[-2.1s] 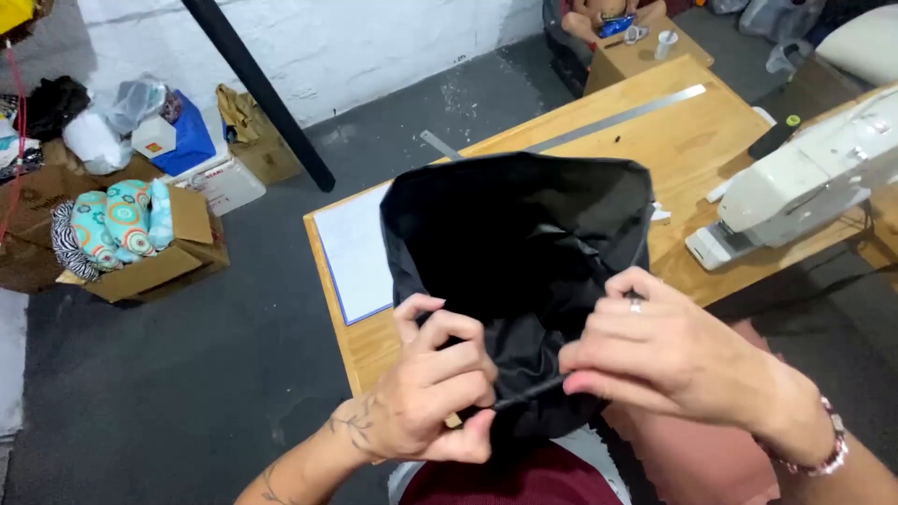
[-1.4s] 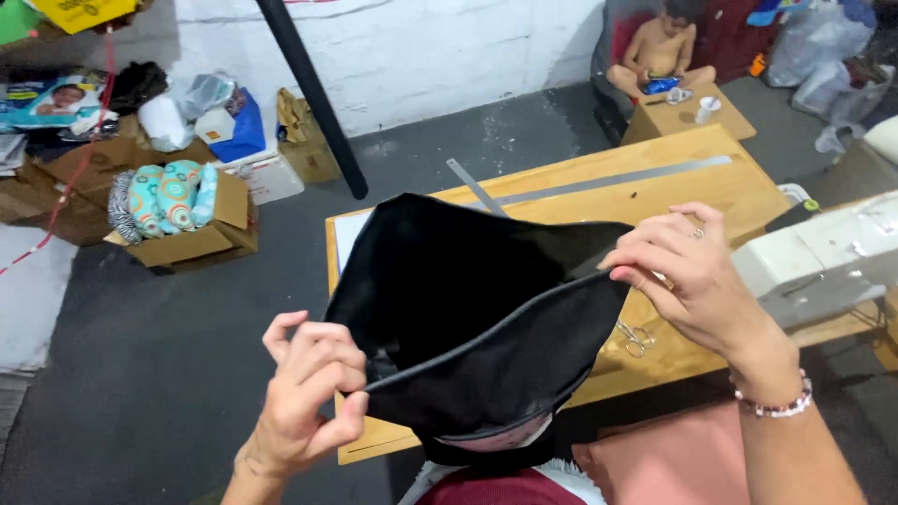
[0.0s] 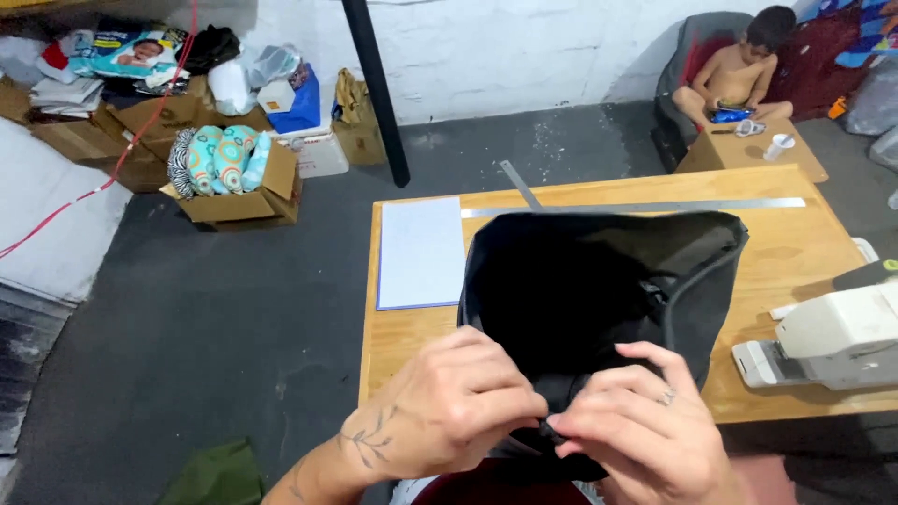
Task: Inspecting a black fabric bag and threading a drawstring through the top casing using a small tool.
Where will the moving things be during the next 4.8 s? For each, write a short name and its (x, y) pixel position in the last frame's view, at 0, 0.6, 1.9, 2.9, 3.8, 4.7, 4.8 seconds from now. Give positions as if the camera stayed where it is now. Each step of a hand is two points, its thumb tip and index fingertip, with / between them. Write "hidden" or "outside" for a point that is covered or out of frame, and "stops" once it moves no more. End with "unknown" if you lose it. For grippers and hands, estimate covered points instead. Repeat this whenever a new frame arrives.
black fabric bag: (592, 320) (569, 325) (580, 327) (572, 343) (570, 341) (573, 329) (570, 330)
left hand: (536, 403)/(539, 407) (501, 415)/(492, 371) (520, 385)/(482, 388) (490, 403)/(451, 405) (483, 413)/(444, 414) (538, 389)/(523, 388) (532, 382)/(526, 388)
right hand: (564, 439)/(558, 427) (529, 419)/(519, 407) (543, 395)/(547, 385) (576, 407)/(574, 398) (535, 426)/(549, 410) (541, 424)/(560, 399) (560, 433)/(564, 386)

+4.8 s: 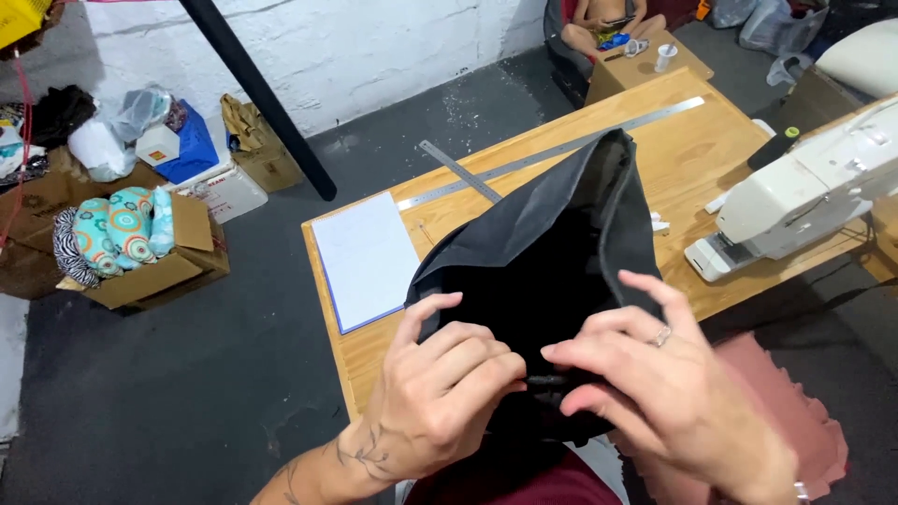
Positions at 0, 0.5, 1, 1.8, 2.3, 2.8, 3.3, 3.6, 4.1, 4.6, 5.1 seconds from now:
black fabric bag: (540, 292) (542, 283) (536, 284) (573, 282) (547, 288) (547, 291) (557, 291) (564, 297) (566, 292) (517, 293) (498, 287)
left hand: (520, 362)/(515, 370) (425, 302)/(434, 312) (448, 337)/(451, 339) (530, 358)/(513, 347) (535, 374)/(523, 358) (497, 383)/(488, 371) (504, 417)/(497, 342) (483, 381)/(481, 372) (500, 364)/(500, 328) (479, 378)/(464, 358) (491, 366)/(475, 356)
right hand: (564, 401)/(553, 351) (654, 271)/(654, 264) (668, 254)/(642, 224) (566, 390)/(561, 371) (548, 413)/(534, 405) (523, 419)/(533, 400) (516, 421)/(516, 390) (519, 427)/(514, 397) (517, 425)/(507, 379) (516, 409)/(496, 390) (524, 398)/(523, 376)

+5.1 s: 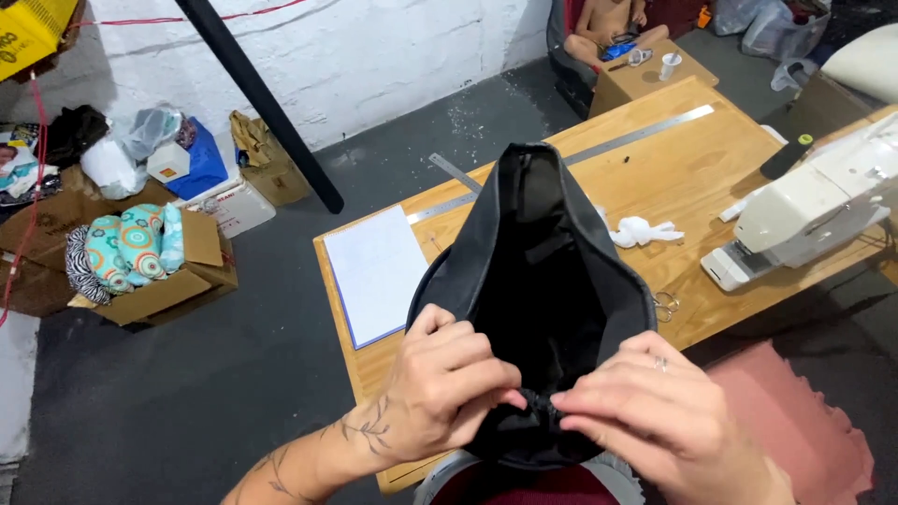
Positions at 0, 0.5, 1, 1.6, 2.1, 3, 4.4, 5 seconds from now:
black fabric bag: (533, 309) (541, 318) (538, 321) (527, 319) (531, 316) (532, 305) (543, 302) (474, 310)
left hand: (530, 392)/(511, 380) (521, 424)/(511, 430) (511, 392)/(492, 414) (473, 371)/(454, 399) (446, 369)/(430, 399) (443, 377)/(430, 401) (508, 405)/(490, 390) (333, 296)/(335, 310)
right hand: (564, 424)/(563, 401) (574, 424)/(573, 405) (540, 442)/(549, 424) (598, 386)/(608, 370) (634, 337)/(643, 321) (521, 385)/(528, 367) (509, 400)/(509, 390) (547, 330)/(594, 337)

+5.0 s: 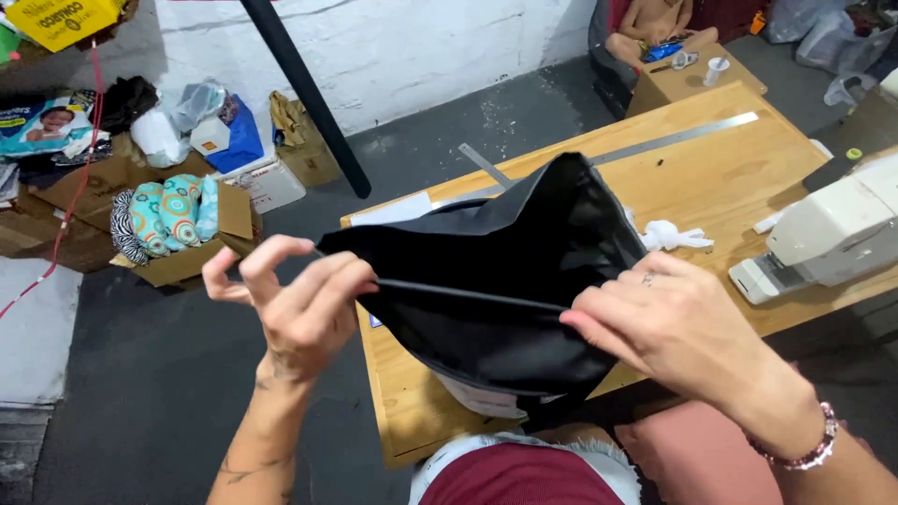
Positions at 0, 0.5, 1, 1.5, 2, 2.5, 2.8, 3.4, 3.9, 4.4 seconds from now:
black fabric bag: (494, 288) (469, 286) (434, 276) (415, 289) (413, 283) (458, 278) (511, 271) (511, 277) (528, 286) (517, 291)
left hand: (362, 261)/(362, 276) (297, 180)/(310, 192) (475, 327)/(479, 274) (421, 351)/(413, 354) (420, 338)/(402, 339) (404, 319)/(356, 325) (419, 371)/(407, 363) (444, 328)/(425, 329) (480, 382)/(471, 381) (525, 395)/(514, 398)
right hand: (565, 314)/(611, 326) (565, 278)/(593, 286) (500, 320)/(532, 332) (505, 332)/(526, 329) (506, 355)/(502, 285) (574, 200)/(559, 234) (645, 180)/(616, 170) (557, 403)/(564, 356) (577, 402)/(542, 360) (528, 418)/(535, 407)

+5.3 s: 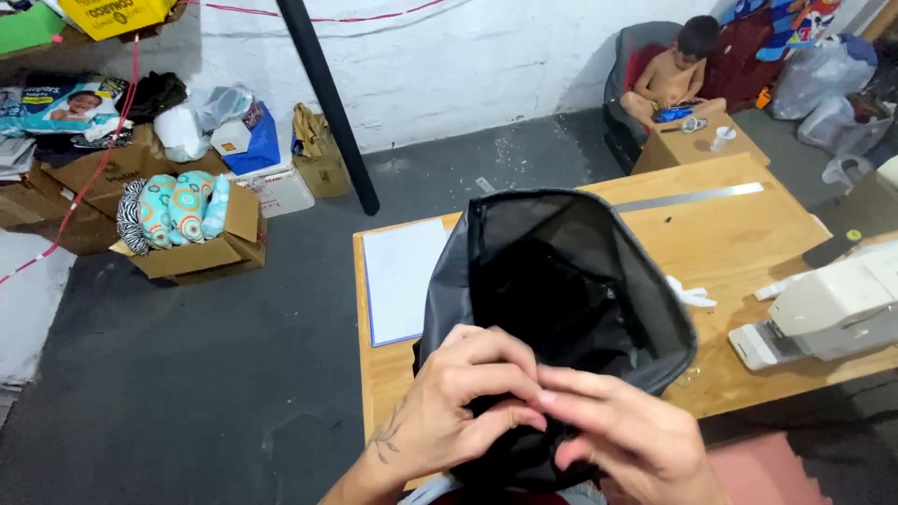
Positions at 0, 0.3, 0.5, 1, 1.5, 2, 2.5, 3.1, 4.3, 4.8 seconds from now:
black fabric bag: (550, 330) (563, 335) (566, 338) (557, 328) (562, 317) (558, 317) (577, 333) (585, 344) (575, 340) (570, 338)
left hand: (549, 414)/(544, 407) (549, 427)/(523, 353) (533, 415)/(526, 413) (559, 408)/(564, 417) (529, 394)/(525, 393) (530, 364)/(547, 384) (547, 378)/(539, 376) (565, 400)/(556, 403) (493, 368)/(512, 393) (487, 370)/(502, 390)
right hand: (557, 460)/(544, 400) (568, 463)/(548, 440) (563, 452)/(557, 443) (576, 463)/(555, 385) (550, 444)/(548, 411) (549, 433)/(543, 376) (566, 413)/(556, 389) (575, 431)/(584, 419) (598, 405)/(595, 402) (575, 400)/(569, 398)

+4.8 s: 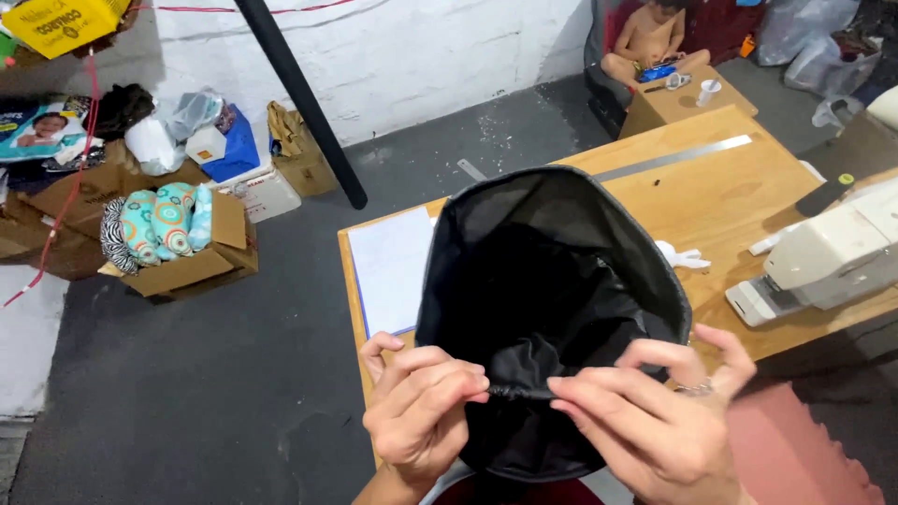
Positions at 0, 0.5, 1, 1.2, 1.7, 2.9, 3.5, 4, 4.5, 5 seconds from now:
black fabric bag: (550, 323) (555, 323) (546, 323) (547, 324) (539, 326) (544, 349) (532, 356) (540, 351) (553, 342) (550, 338)
left hand: (466, 367)/(484, 386) (469, 368)/(495, 388) (456, 360)/(483, 382) (474, 371)/(491, 389) (486, 369)/(485, 396) (518, 451)/(499, 446) (417, 425)/(399, 427) (410, 416)/(388, 417) (442, 405)/(477, 361) (477, 396)/(469, 386)
right hand: (560, 387)/(554, 386) (520, 397)/(522, 381) (567, 388)/(566, 389) (521, 403)/(525, 394) (540, 412)/(539, 421) (584, 437)/(593, 422) (677, 346)/(673, 324) (695, 255)/(692, 229) (529, 413)/(516, 399) (521, 419)/(526, 404)

